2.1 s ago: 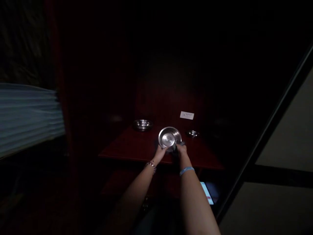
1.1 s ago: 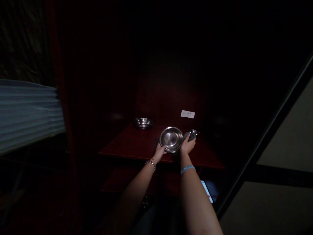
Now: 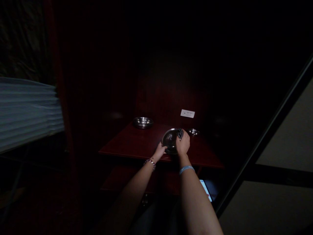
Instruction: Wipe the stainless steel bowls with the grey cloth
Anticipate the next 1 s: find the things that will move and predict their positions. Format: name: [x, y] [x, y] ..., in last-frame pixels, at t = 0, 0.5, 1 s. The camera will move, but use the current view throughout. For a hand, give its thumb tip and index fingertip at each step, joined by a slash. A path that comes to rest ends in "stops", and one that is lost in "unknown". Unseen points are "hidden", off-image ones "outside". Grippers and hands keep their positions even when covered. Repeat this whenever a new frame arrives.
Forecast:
grey cloth: [180, 134] [169, 133] [161, 133]
left hand: [168, 148]/[167, 141] [169, 145]/[169, 139] [166, 142]/[167, 139]
right hand: [180, 136]/[182, 130] [169, 138]/[169, 128] [160, 137]/[160, 132]

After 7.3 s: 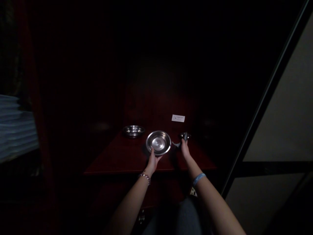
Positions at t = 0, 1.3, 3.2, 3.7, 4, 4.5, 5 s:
stainless steel bowl: [158, 143] [165, 145] [168, 144] [172, 144] [163, 147] [167, 140] [169, 141]
left hand: [153, 148]/[156, 146] [164, 154]/[164, 150] [161, 145]/[161, 137] [165, 150]/[165, 142] unknown

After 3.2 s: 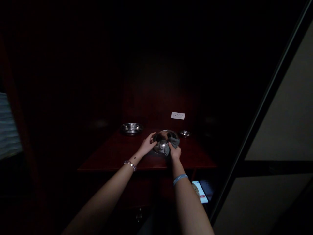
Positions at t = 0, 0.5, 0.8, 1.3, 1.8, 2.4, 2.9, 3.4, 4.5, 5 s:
grey cloth: [171, 145] [170, 148] [168, 146] [168, 145] [166, 148] [160, 149] [161, 150] [163, 147] [163, 150] [165, 148]
left hand: [157, 143]/[158, 134] [162, 148]/[163, 140] unknown
right hand: [169, 143]/[171, 144] [168, 144]/[168, 147] [165, 145]/[167, 145] [166, 142]/[167, 143] [166, 144]/[166, 147] [163, 145]/[162, 147] [165, 145]/[166, 147] [165, 144]/[166, 144] [166, 146]/[168, 148] [166, 144]/[166, 145]

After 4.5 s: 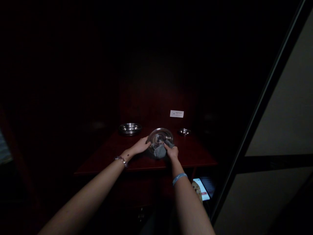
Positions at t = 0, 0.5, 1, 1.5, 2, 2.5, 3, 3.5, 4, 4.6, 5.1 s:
stainless steel bowl: [160, 142] [163, 137] [162, 141] [164, 139] [159, 140] [159, 141] [163, 142] [165, 142] [166, 143] [165, 142] [164, 140]
grey cloth: [162, 149] [164, 148] [166, 149] [168, 147] [190, 143] [170, 139] [172, 143] [172, 146] [172, 147] [175, 141] [169, 146]
left hand: [152, 142]/[155, 138] [160, 143]/[160, 140] [155, 142]/[156, 141] [163, 146]/[163, 146] [155, 146]/[157, 145] [157, 146]/[158, 145] [158, 147]/[159, 146] [165, 149]/[164, 145] [163, 151]/[162, 146] [160, 147]/[159, 144] [162, 149]/[163, 147]
right hand: [165, 145]/[167, 147] [165, 143]/[165, 145] [168, 144]/[170, 145] [171, 143]/[170, 144] [191, 144]/[191, 146] [168, 142]/[169, 137] [171, 144]/[176, 143] [170, 146]/[172, 148] [168, 147]/[174, 147] [174, 143]/[175, 142] [167, 144]/[169, 145]

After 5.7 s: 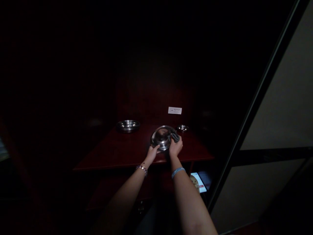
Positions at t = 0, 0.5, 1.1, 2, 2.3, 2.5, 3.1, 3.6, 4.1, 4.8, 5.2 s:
grey cloth: [175, 137] [174, 138] [169, 140] [165, 142] [166, 143] [169, 141] [168, 141] [169, 141] [168, 142] [167, 143] [170, 140]
right hand: [173, 137]/[175, 136] [170, 137]/[173, 137] [167, 140]/[168, 141] [164, 140]/[164, 141] [165, 141]/[166, 143] [168, 140]/[170, 142] stops

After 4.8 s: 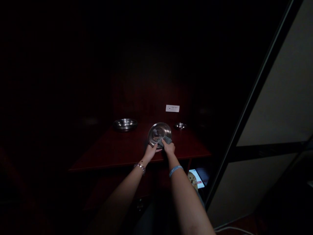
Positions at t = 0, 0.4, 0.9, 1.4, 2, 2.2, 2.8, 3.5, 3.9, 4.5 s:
grey cloth: [165, 141] [168, 138] [172, 138] [166, 140] [165, 138] [165, 138] [164, 139] stops
left hand: [159, 144]/[158, 139] [160, 144]/[158, 140] [160, 145]/[159, 140] [157, 142]/[155, 138] [153, 142]/[155, 135] [153, 138]/[153, 134] [157, 140]/[155, 133] [156, 138]/[154, 134] [153, 139]/[154, 132] [160, 142]/[158, 138]
right hand: [162, 140]/[165, 143] [167, 138]/[170, 139] [170, 138]/[173, 142] [163, 138]/[166, 145] [163, 137]/[166, 142] [164, 136]/[166, 141] unknown

